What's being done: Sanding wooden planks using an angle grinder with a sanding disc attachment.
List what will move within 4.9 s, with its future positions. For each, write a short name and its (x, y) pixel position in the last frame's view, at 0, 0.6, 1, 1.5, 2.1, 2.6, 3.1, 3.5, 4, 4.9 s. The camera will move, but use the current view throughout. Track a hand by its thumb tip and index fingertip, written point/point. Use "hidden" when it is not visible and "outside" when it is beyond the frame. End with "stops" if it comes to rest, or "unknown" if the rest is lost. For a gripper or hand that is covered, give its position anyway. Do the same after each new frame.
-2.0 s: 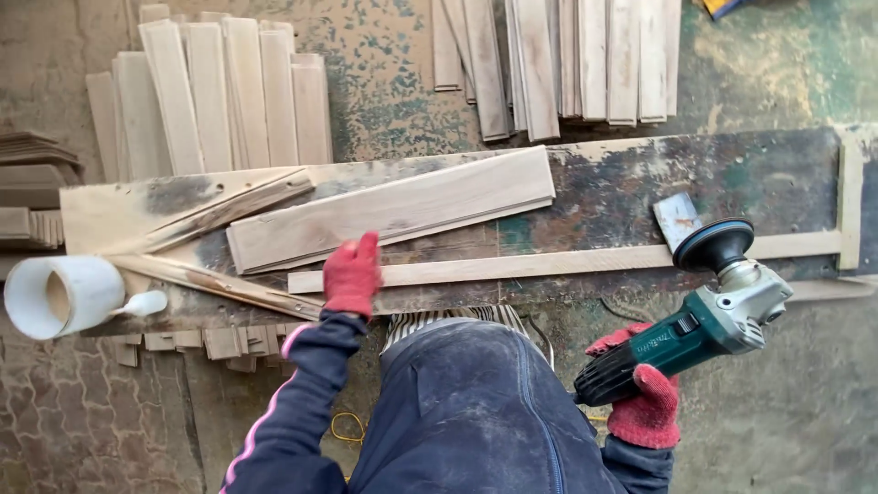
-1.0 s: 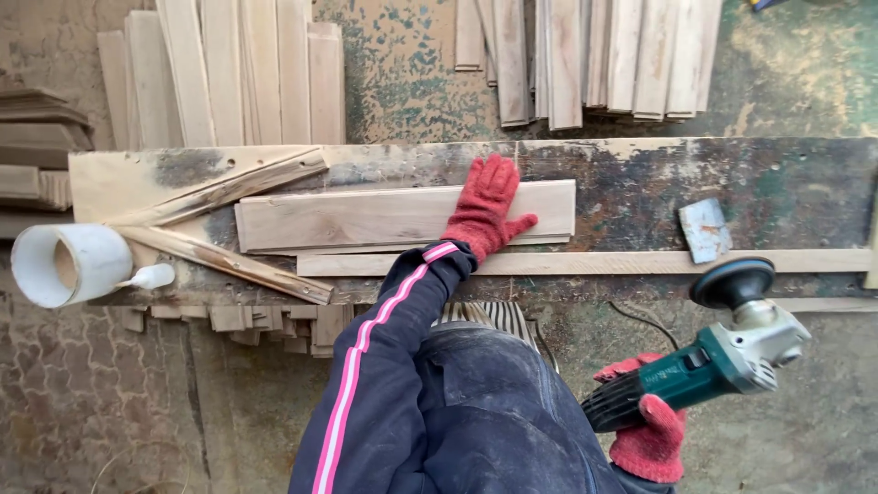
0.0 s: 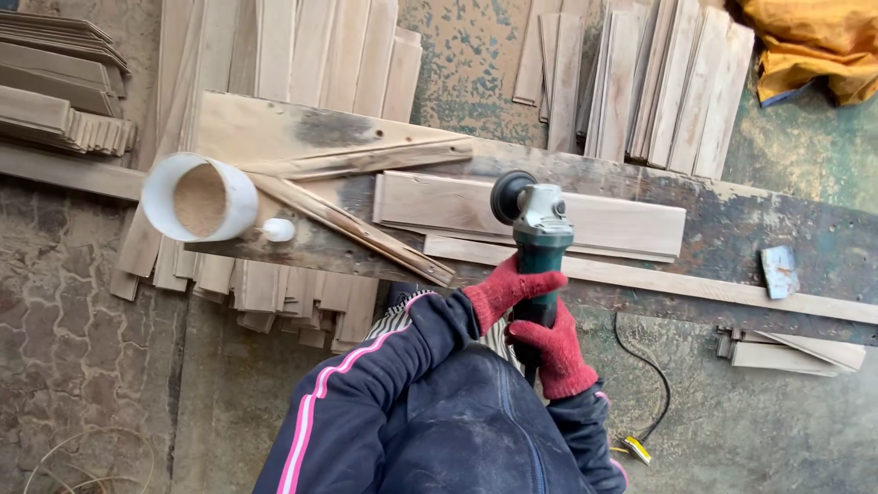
teal angle grinder with sanding disc: (540, 254) (570, 277) (574, 269) (567, 258) (548, 266) (610, 280) (613, 298) (601, 297) (612, 293) (536, 255)
left hand: (556, 270)/(551, 251) (440, 331)/(473, 283) (375, 242)/(470, 271) (418, 305)/(482, 271) (541, 310)/(550, 263) (396, 252)/(489, 249) (387, 287)/(505, 328) (463, 341)/(511, 305) (432, 380)/(492, 281) (543, 307)/(550, 274)
right hand: (507, 325)/(525, 307) (512, 353)/(528, 312) (517, 349)/(526, 307) (517, 339)/(523, 295) (492, 346)/(506, 289) (535, 346)/(553, 308) (541, 376)/(557, 321) (530, 373)/(548, 321) (535, 366)/(554, 320) (493, 340)/(510, 300)

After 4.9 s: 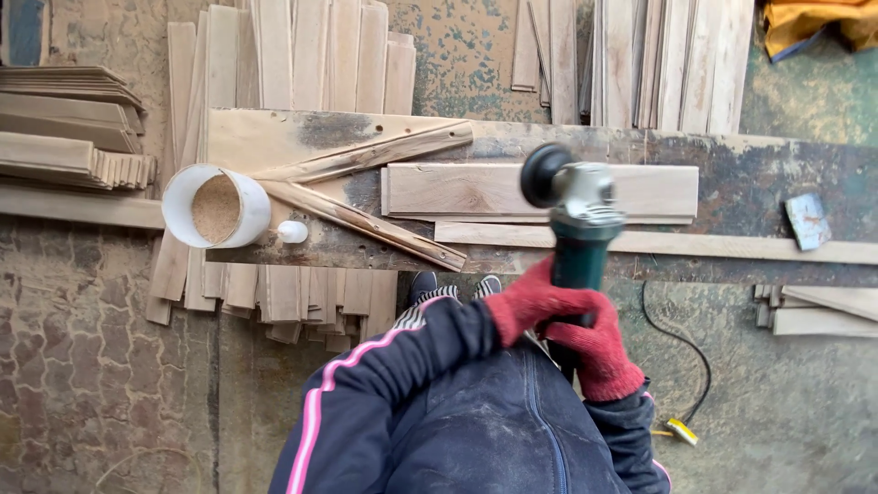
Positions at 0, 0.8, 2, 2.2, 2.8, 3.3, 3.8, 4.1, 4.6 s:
teal angle grinder with sanding disc: (579, 244) (537, 235) (508, 228) (529, 233) (448, 237) (463, 231) (471, 231) (427, 244) (528, 231)
left hand: (595, 295)/(595, 263) (567, 263)/(551, 253) (534, 249)/(524, 239) (551, 252)/(541, 245) (479, 249)/(471, 243) (488, 249)/(483, 242) (498, 250)/(490, 244) (459, 247)/(458, 243) (543, 239)/(541, 238)
right hand: (544, 335)/(554, 294) (516, 301)/(537, 285) (490, 296)/(514, 280) (507, 296)/(531, 285) (434, 313)/(457, 286) (445, 310)/(469, 285) (457, 308)/(479, 284) (423, 325)/(443, 283) (505, 296)/(529, 289)

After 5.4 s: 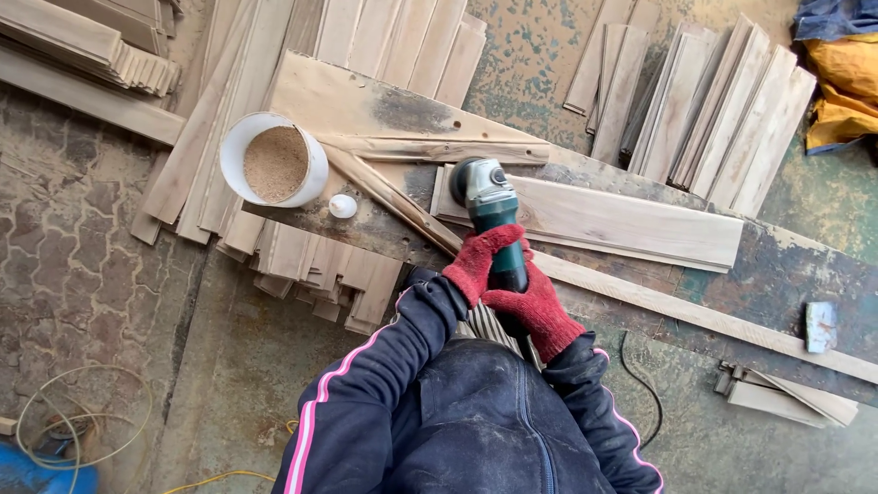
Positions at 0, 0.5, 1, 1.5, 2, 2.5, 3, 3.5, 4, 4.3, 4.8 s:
teal angle grinder with sanding disc: (495, 224) (548, 237) (540, 238) (487, 236) (523, 243) (495, 234) (567, 243) (503, 238) (598, 256) (578, 257) (576, 254)
pale grooved wooden plank: (586, 217) (586, 217) (586, 217) (586, 217) (586, 217) (586, 217) (586, 217) (586, 217) (618, 213) stops
left hand: (522, 227)/(512, 227) (570, 248)/(561, 243) (567, 250)/(554, 244) (522, 241)/(506, 238) (553, 253)/(539, 246) (522, 240)/(517, 239) (599, 253)/(581, 253) (527, 244)/(523, 247) (621, 267)/(605, 265) (622, 273)/(595, 267) (604, 268)/(585, 265)
right hand: (472, 299)/(496, 280) (518, 306)/(541, 295) (507, 310)/(529, 294) (470, 317)/(493, 287) (497, 322)/(520, 301) (477, 313)/(501, 286) (538, 310)/(560, 301) (486, 314)/(508, 284) (559, 312)/(577, 310) (540, 319)/(560, 311) (539, 318)/(558, 311)

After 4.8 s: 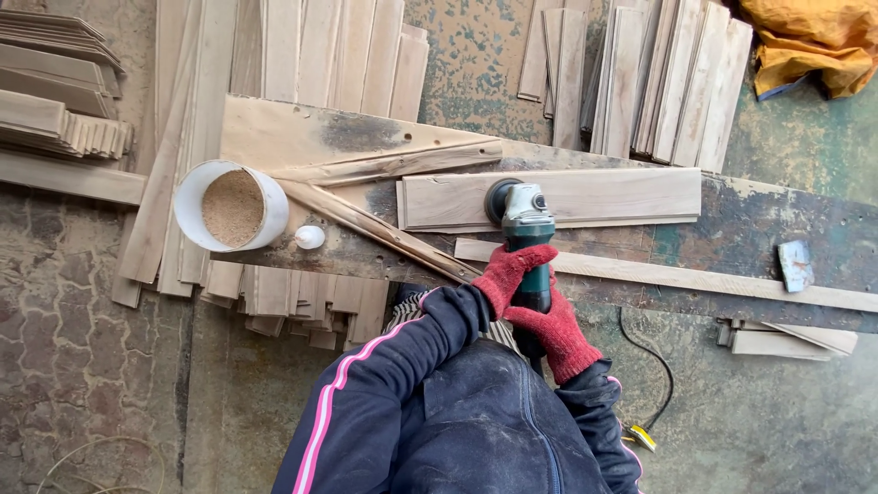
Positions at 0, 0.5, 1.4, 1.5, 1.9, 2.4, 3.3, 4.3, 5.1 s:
teal angle grinder with sanding disc: (528, 242) (439, 240) (465, 231) (454, 234) (495, 228) (463, 235) (497, 234) (447, 244) (462, 241)
pale grooved wooden plank: (549, 198) (534, 215) stops
left hand: (555, 251)/(540, 250) (468, 238)/(464, 241) (501, 229)/(487, 233) (495, 227)/(479, 235) (533, 230)/(517, 234) (500, 232)/(487, 238) (526, 239)/(513, 239) (482, 244)/(470, 246) (487, 239)/(478, 240)
right hand: (502, 311)/(522, 300) (436, 319)/(455, 285) (457, 307)/(478, 287) (449, 310)/(470, 287) (480, 303)/(501, 289) (453, 310)/(473, 290) (478, 305)/(502, 294) (440, 322)/(462, 297) (439, 314)/(464, 296)

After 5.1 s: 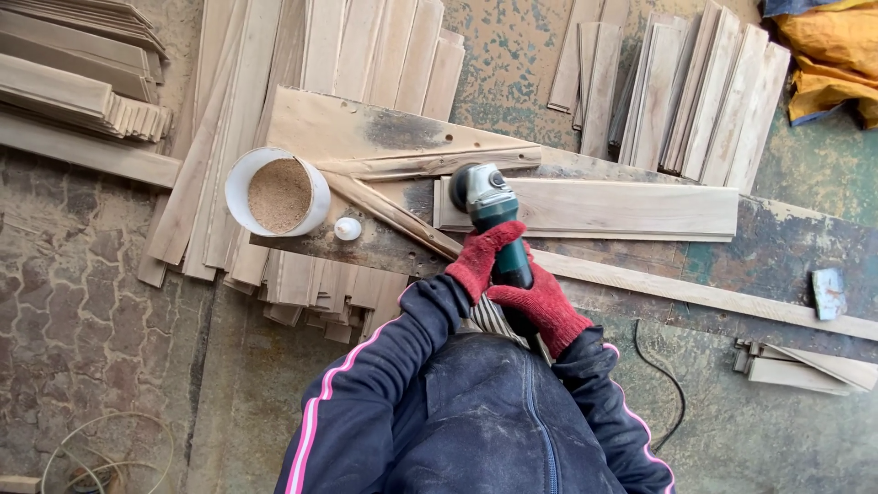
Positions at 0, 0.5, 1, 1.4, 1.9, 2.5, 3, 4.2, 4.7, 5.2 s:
teal angle grinder with sanding disc: (498, 226) (478, 226) (477, 225) (532, 226) (529, 223) (482, 226) (570, 233) (517, 238) (559, 246) (489, 238)
left hand: (524, 225)/(511, 228) (507, 225)/(499, 229) (507, 226)/(498, 229) (559, 229)/(546, 229) (556, 230)/(542, 229) (516, 229)/(499, 231) (598, 238)/(579, 236) (548, 245)/(534, 239) (587, 255)/(566, 251) (530, 242)/(511, 241)
right hand: (473, 294)/(497, 280) (462, 298)/(489, 283) (463, 298)/(486, 282) (505, 288)/(525, 284) (504, 290)/(527, 283) (469, 299)/(490, 282) (537, 294)/(556, 292) (495, 306)/(516, 294) (529, 313)/(549, 306) (476, 313)/(496, 291)

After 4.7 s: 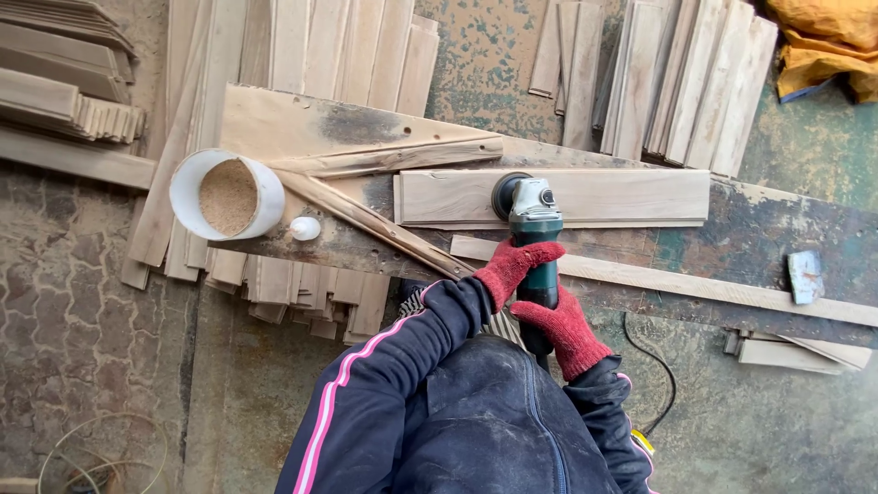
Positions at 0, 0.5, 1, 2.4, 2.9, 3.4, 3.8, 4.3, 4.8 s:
teal angle grinder with sanding disc: (535, 237) (462, 232) (465, 234) (482, 220) (590, 223) (484, 224) (455, 227) (574, 234) (485, 241)
left hand: (561, 246)/(544, 242) (502, 236)/(486, 235) (495, 241)/(484, 235) (505, 219)/(499, 220) (622, 220)/(599, 218) (507, 220)/(504, 223) (476, 222)/(475, 223) (598, 240)/(580, 236) (514, 240)/(506, 241)
right hand: (506, 309)/(528, 300) (450, 310)/(473, 287) (456, 311)/(479, 288) (472, 297)/(496, 280) (577, 296)/(593, 284) (484, 302)/(504, 282) (456, 304)/(477, 283) (548, 305)/(565, 297) (479, 324)/(497, 299)

